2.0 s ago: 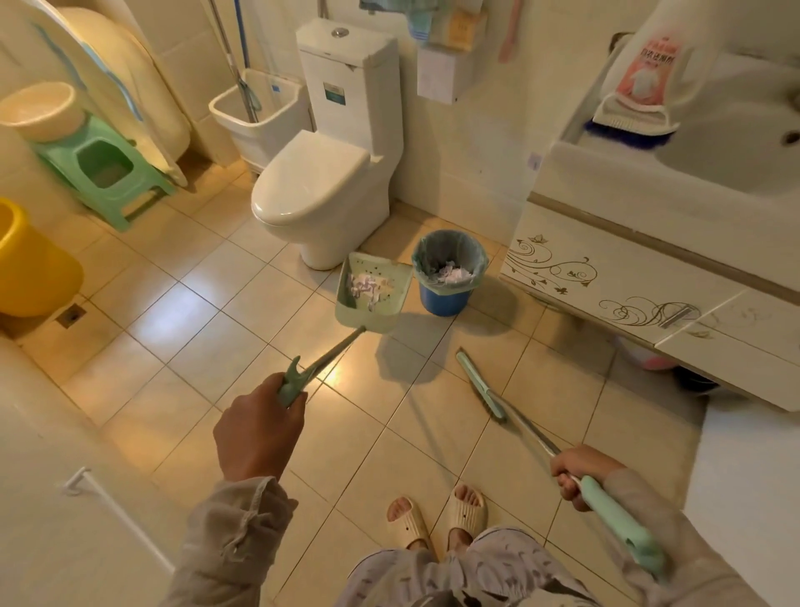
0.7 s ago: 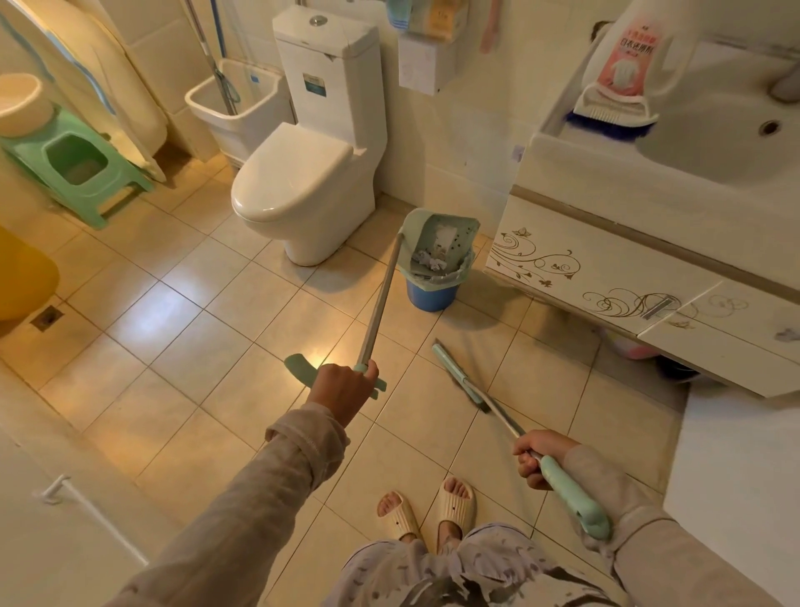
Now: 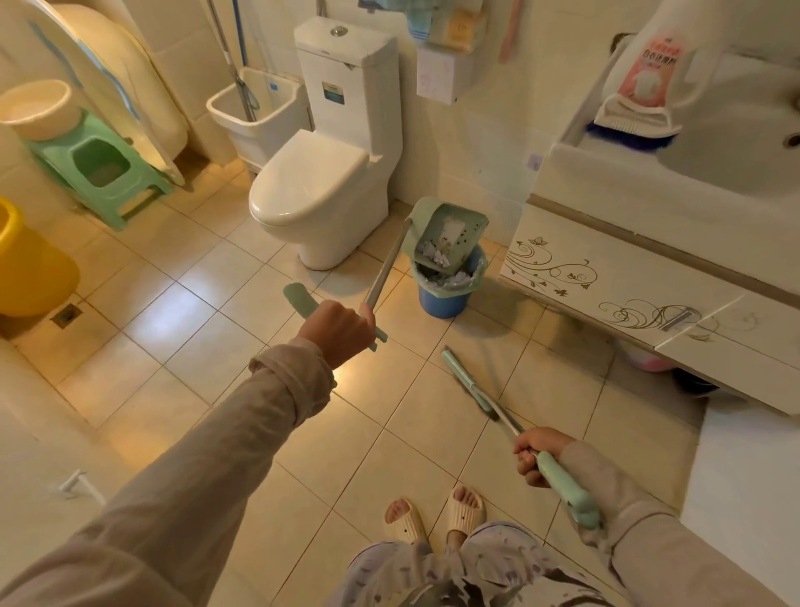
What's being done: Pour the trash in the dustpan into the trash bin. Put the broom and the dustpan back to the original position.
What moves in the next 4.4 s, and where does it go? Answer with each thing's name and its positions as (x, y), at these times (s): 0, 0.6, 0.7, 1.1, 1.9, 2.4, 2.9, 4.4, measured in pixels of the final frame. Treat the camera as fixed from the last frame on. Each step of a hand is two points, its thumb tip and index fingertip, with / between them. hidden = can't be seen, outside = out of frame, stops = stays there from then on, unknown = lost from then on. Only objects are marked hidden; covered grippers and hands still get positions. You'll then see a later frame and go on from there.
green long-handled dustpan: (445, 235) (445, 249) (442, 241) (443, 247) (442, 251) (429, 241) (349, 307) (248, 412)
green broom with metal handle: (506, 421) (506, 422) (507, 421) (510, 435) (507, 446) (505, 451) (493, 446) (351, 321)
left hand: (355, 322)/(373, 289) (328, 311)/(345, 280) (322, 304)/(343, 271) (334, 353)/(352, 320) (329, 341)/(365, 325) (310, 341)/(323, 305) (275, 409)/(266, 412) (182, 497)/(180, 514)
right hand: (519, 454)/(524, 450) (517, 452)/(522, 448) (517, 452)/(522, 447) (526, 477)/(529, 474) (526, 493)/(525, 492) (527, 501)/(527, 501) (510, 489)/(511, 488) (381, 330)/(383, 318)

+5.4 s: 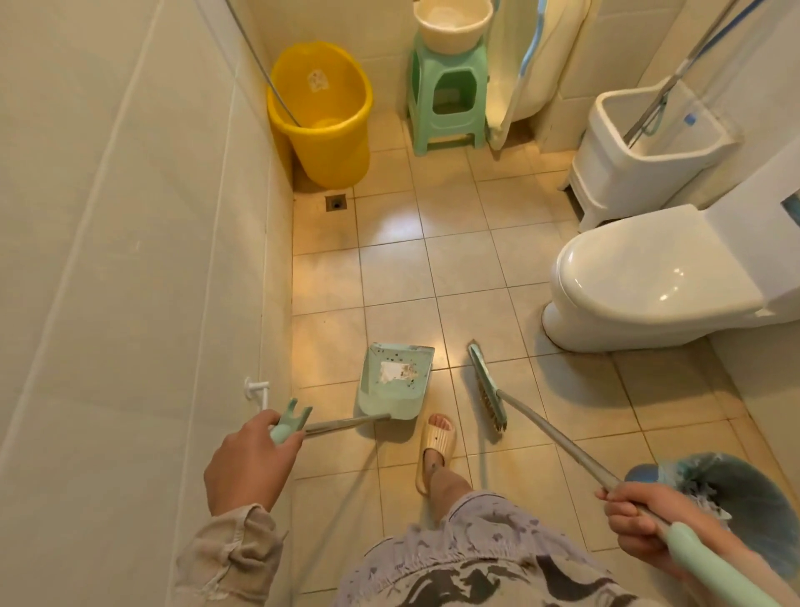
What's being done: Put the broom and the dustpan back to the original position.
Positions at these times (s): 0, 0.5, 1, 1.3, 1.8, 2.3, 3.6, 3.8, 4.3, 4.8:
green long-handled dustpan: (395, 382) (374, 239) (396, 119) (440, 80) (505, 42) (545, 10) (667, 53) (687, 49) (712, 53) (725, 60)
green broom with metal handle: (565, 444) (522, 241) (498, 175) (510, 141) (553, 54) (557, 22) (682, 5) outside (738, 8) (761, 27)
left hand: (297, 420)/(284, 419) (302, 265)/(289, 267) (344, 119)/(336, 118) (387, 66)/(381, 64) (462, 10)/(458, 10) outside (735, 39)/(736, 53) (756, 38)/(759, 50) outside outside
right hand: (597, 496)/(613, 499) (538, 269)/(546, 258) (510, 199)/(517, 184) (508, 161)/(521, 145) (548, 62)/(555, 62) (547, 30)/(558, 21) (694, 16)/(700, 0) (723, 17)/outside (756, 7)/(754, 5) outside

